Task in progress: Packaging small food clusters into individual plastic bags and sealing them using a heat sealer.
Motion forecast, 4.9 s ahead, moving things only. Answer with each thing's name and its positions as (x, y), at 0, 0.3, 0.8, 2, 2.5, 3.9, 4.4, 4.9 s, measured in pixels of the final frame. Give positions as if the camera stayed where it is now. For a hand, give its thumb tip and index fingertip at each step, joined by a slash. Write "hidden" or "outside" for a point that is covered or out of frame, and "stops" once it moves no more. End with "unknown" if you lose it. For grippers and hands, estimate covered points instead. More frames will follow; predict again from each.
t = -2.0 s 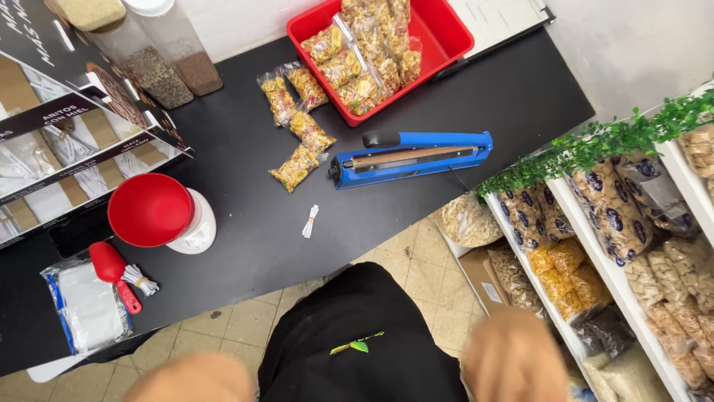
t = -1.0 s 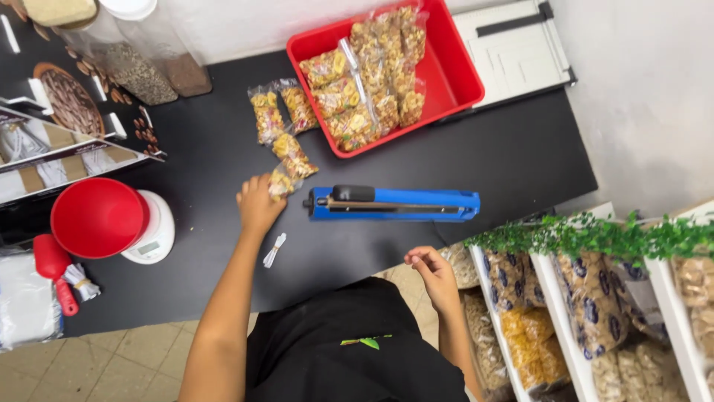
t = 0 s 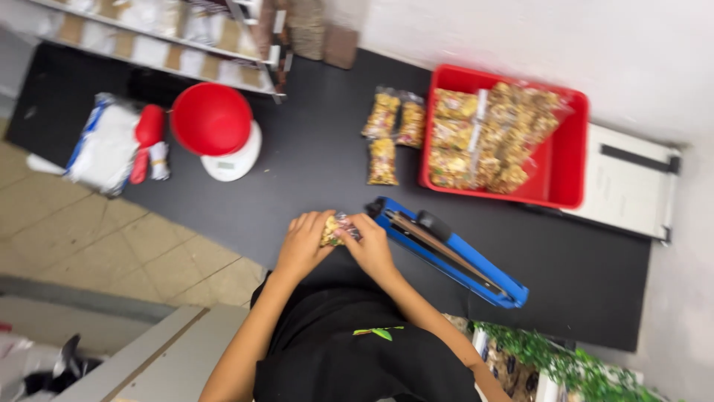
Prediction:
small clear bag of cereal mix: (335, 230) (285, 229) (290, 201) (293, 162) stops
small empty clear plastic bag: hidden hidden hidden hidden hidden (94, 178) (249, 212) (311, 213)
left hand: (331, 250)/(333, 213) (283, 244)/(275, 206) (114, 174)/(108, 159) (126, 181)/(116, 159) (121, 180)/(101, 177) (100, 181)/(91, 175) (246, 223)/(241, 198) (293, 210)/(293, 199)
right hand: (336, 232)/(342, 225) (300, 225)/(303, 223) (303, 197)/(302, 200) (288, 204)/(292, 197) (281, 212)/(280, 208) (286, 211)/(282, 209) (253, 234)/(256, 227) (317, 221)/(321, 210)

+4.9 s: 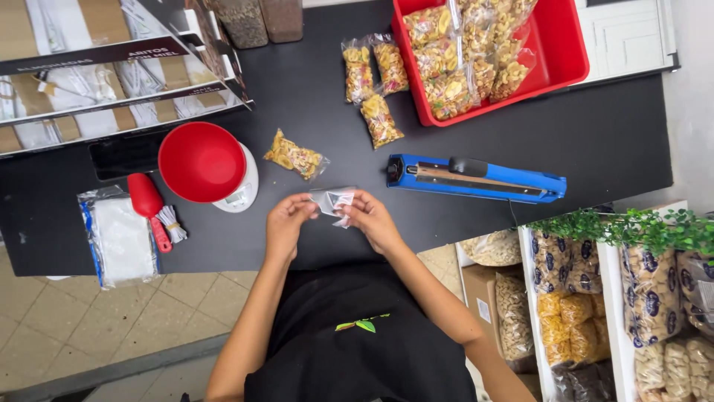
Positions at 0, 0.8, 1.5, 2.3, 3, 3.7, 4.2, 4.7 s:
small empty clear plastic bag: (332, 202) (330, 191) (336, 174) (332, 188) (324, 180) (328, 187) (333, 200) (334, 174)
left hand: (314, 205)/(310, 194) (336, 204)/(328, 203) (330, 184)/(322, 188) (327, 182)/(324, 173) (319, 175)/(314, 173) (319, 191)/(324, 185) (322, 193)/(324, 193) (331, 196)/(318, 172)
right hand: (342, 208)/(342, 196) (347, 195)/(351, 205) (347, 180)/(353, 183) (335, 197)/(337, 179) (333, 188)/(335, 174) (337, 181)/(338, 177) (336, 188)/(334, 190) (347, 173)/(345, 169)

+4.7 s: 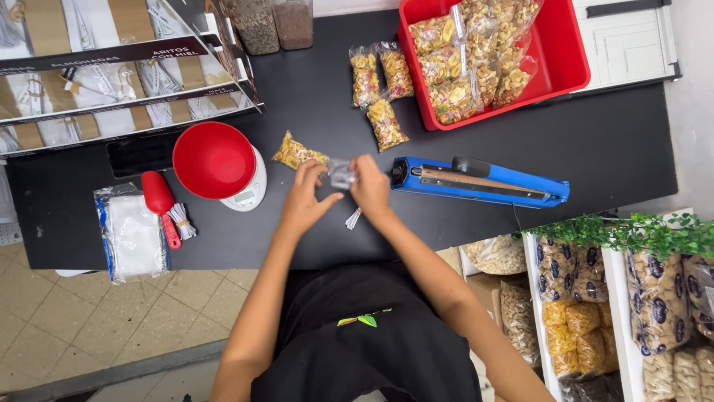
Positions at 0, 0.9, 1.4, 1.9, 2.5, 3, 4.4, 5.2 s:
small clear bag of cereal mix: (298, 154) (317, 196) (322, 200) (329, 206) (331, 209) (332, 209) (331, 213) (312, 202)
small empty clear plastic bag: (340, 173) (343, 164) (322, 143) stops
left hand: (337, 195)/(325, 172) (328, 209)/(316, 181) (334, 215)/(325, 183) (337, 222)/(331, 188) (340, 208)/(336, 197) (336, 205)/(336, 198) (318, 194)/(322, 200) (293, 189)/(299, 193)
right hand: (352, 174)/(351, 170) (355, 167)/(362, 144) (327, 201)/(327, 189) (330, 197)/(330, 196) (337, 196)/(334, 198) (337, 193)/(334, 198) (354, 179)/(351, 193) (344, 244)/(339, 238)

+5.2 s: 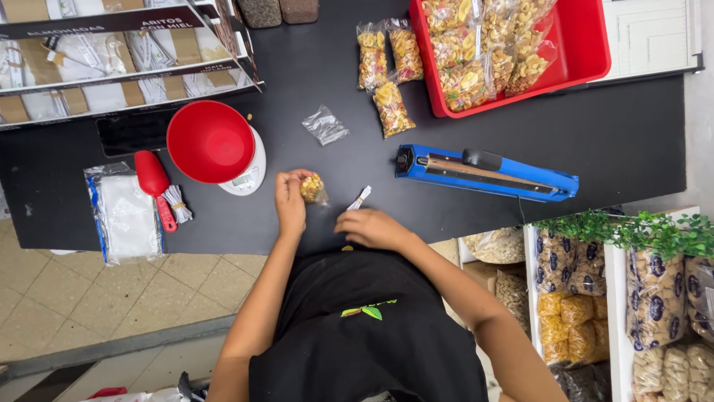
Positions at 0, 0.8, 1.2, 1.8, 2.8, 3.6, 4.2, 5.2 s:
small clear bag of cereal mix: (312, 188) (307, 188) (309, 189) (306, 190) (314, 189) (306, 206) (305, 213) (297, 209)
left hand: (293, 173)/(299, 178) (289, 175)/(295, 181) (292, 177)/(297, 183) (291, 177)/(297, 181) (327, 194)/(321, 173) (317, 201)/(314, 200) (319, 210)/(310, 207) (305, 203)/(299, 192)
right hand: (344, 232)/(340, 226) (341, 233)/(341, 233) (323, 195)/(323, 193) (314, 190)/(313, 188) (326, 188)/(325, 187) (320, 164)/(314, 156) (260, 127)/(259, 128) (332, 225)/(326, 214)

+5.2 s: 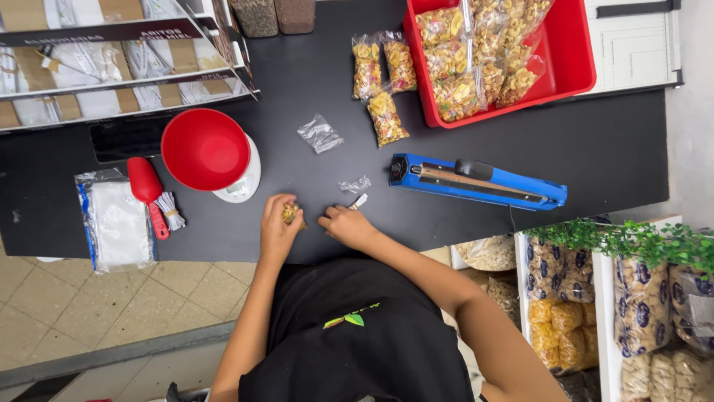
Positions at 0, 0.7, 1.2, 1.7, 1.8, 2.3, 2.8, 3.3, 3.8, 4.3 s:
small clear bag of cereal mix: (292, 214) (296, 216) (294, 217) (294, 215) (293, 215) (290, 211) (296, 206) (301, 206) (307, 200) (316, 203)
small empty clear plastic bag: (320, 134) (320, 134) (312, 136) (280, 140) (280, 140) (290, 156) (296, 170) (301, 172) (309, 167) (299, 165)
left hand: (300, 208)/(294, 198) (302, 213)/(299, 197) (302, 214)/(299, 196) (303, 212)/(301, 195) (302, 212)/(300, 195) (299, 208)/(295, 190) (306, 206)/(302, 184) (310, 208)/(301, 179) (318, 206)/(307, 175) (299, 186)/(297, 172)
right hand: (326, 231)/(321, 220) (335, 197)/(333, 189) (331, 149)/(330, 145) (307, 159)/(309, 157) (297, 165)/(298, 162) (294, 163)/(293, 162) (306, 179)/(304, 178) (310, 179)/(309, 177) (309, 229)/(308, 189) (307, 223)/(310, 187)

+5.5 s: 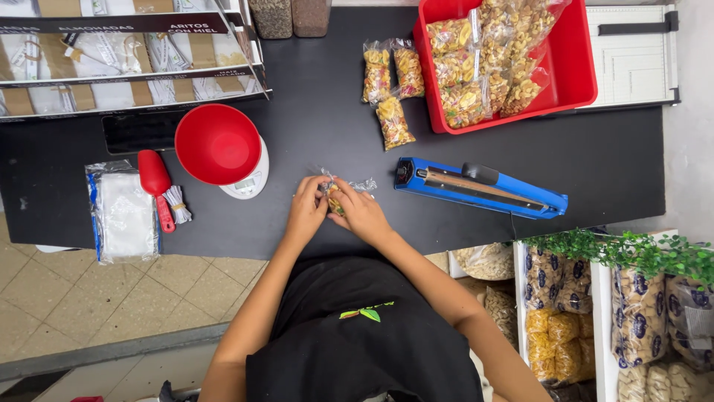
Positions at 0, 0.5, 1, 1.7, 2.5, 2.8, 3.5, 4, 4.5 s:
small clear bag of cereal mix: (335, 201) (338, 204) (337, 207) (342, 222) (325, 218) (329, 217) (327, 216) (326, 215) (323, 209)
left hand: (325, 199)/(329, 180) (321, 199)/(319, 181) (326, 206)/(324, 197) (336, 207)/(330, 203) (324, 203)/(318, 196) (329, 205)/(319, 197) (331, 210)/(318, 200) (325, 208)/(314, 201) (329, 206)/(313, 190)
right hand: (329, 215)/(331, 194) (331, 219)/(331, 190) (334, 220)/(336, 192) (330, 223)/(337, 193) (338, 197)/(332, 186) (336, 194)/(338, 188) (335, 198)/(338, 193) (336, 200)/(340, 195) (340, 193)/(341, 187)

